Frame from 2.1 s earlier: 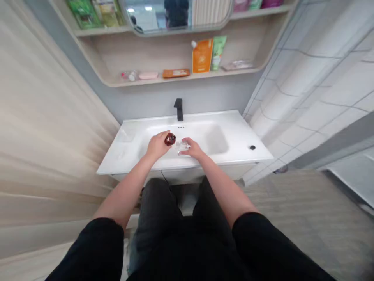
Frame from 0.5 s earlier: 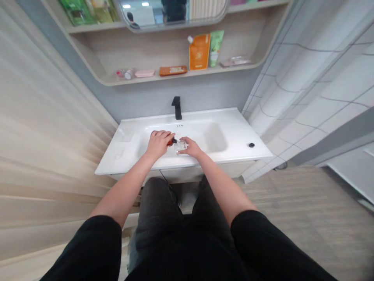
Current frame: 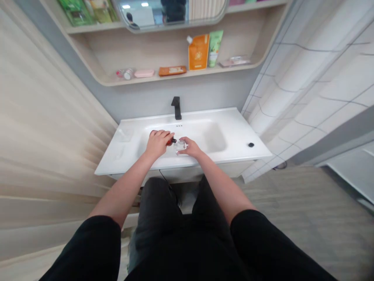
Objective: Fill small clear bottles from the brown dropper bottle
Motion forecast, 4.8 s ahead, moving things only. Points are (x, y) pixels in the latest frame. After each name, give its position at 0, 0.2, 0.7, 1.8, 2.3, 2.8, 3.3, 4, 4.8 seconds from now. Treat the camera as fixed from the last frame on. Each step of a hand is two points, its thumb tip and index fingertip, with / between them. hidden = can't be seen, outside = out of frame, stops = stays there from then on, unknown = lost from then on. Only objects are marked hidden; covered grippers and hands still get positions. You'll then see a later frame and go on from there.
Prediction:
brown dropper bottle: (169, 141) (169, 141) (169, 141) (144, 141) (99, 150) (105, 150) stops
white pump cap with tube: (119, 154) (119, 154) (119, 154) (119, 154) (119, 154) (119, 154) (120, 154) (152, 145) (178, 143)
left hand: (168, 142)/(176, 135) (168, 142)/(176, 134) (167, 141)/(176, 135) (149, 141)/(139, 131) (109, 149)/(93, 147) (108, 151)/(92, 147) (129, 158)/(127, 154) (154, 146)/(155, 142) (178, 146)/(182, 143)

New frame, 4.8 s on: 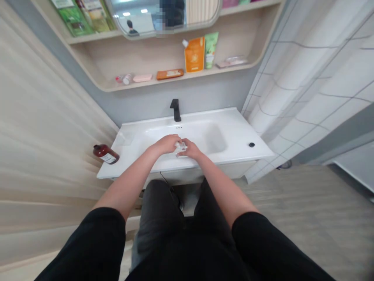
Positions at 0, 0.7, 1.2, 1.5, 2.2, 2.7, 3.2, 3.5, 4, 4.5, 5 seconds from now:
small clear bottle: (182, 148) (182, 148) (182, 148) (182, 147) (182, 150) (192, 140) (233, 127) stops
small clear bottle: (126, 139) (126, 139) (126, 139) (126, 139) (126, 139) (126, 139) (126, 139) (126, 139) (126, 139) (154, 143) (181, 147)
white pump cap with tube: (178, 145) (179, 144) (178, 145) (179, 142) (175, 145) (194, 137) (209, 131) (221, 127) (238, 120) stops
left hand: (178, 147)/(183, 145) (178, 150)/(184, 138) (179, 149)/(184, 144) (177, 149)/(183, 140) (181, 147)/(179, 146) (173, 155)/(171, 156) (172, 155)/(172, 157) (172, 156)/(172, 158) (152, 139)/(152, 136) unknown
right hand: (176, 156)/(180, 144) (176, 155)/(179, 143) (176, 156)/(180, 144) (176, 155)/(179, 143) (178, 156)/(179, 145) (188, 142)/(196, 135) (230, 126)/(240, 120) (232, 121)/(245, 115) (186, 154)/(186, 151) (187, 153)/(186, 151) (182, 154)/(183, 141)

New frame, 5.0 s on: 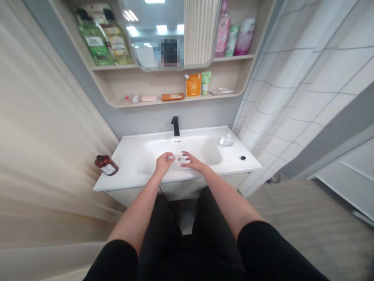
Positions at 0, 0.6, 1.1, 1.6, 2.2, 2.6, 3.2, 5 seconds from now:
white pump cap with tube: (171, 158) (177, 160) (177, 160) (177, 161) (177, 161) (177, 161) (172, 158) (127, 164)
left hand: (175, 158)/(173, 155) (179, 162)/(179, 159) (179, 158)/(177, 162) (179, 157)/(176, 163) (179, 156)/(175, 163) (181, 160)/(177, 160) (173, 153)/(171, 159) (111, 163)/(95, 162)

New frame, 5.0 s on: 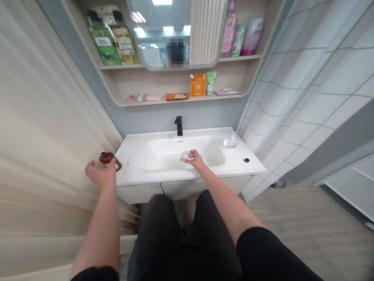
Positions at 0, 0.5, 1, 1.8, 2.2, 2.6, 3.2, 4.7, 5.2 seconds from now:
brown dropper bottle: (110, 161) (109, 160) (150, 152) (171, 154) stops
left hand: (115, 160)/(99, 159) (118, 161)/(105, 160) (155, 158)/(148, 147) (169, 159)/(174, 149) (168, 157)/(175, 149) (168, 156)/(175, 148) stops

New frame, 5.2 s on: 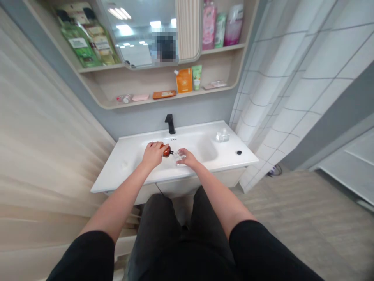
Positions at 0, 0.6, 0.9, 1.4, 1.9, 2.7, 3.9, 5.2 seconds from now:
brown dropper bottle: (164, 151) (164, 151) (164, 150) (164, 150) (165, 150) (165, 149) (167, 145) (167, 140)
left hand: (161, 152)/(169, 146) (162, 153)/(170, 146) (161, 152)/(170, 146) (161, 152)/(170, 147) (162, 152)/(170, 146) (161, 151)/(170, 146) (165, 148)/(173, 146) (170, 148)/(179, 147)

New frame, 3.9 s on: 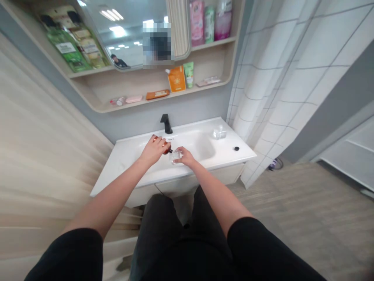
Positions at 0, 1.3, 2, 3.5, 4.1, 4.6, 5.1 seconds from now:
brown dropper bottle: (163, 145) (163, 141) (160, 147) (102, 171) stops
white pump cap with tube: (122, 166) (122, 166) (122, 166) hidden (129, 167) (159, 148) (174, 153)
left hand: (163, 148)/(171, 146) (168, 148)/(176, 146) (161, 153)/(163, 142) unknown

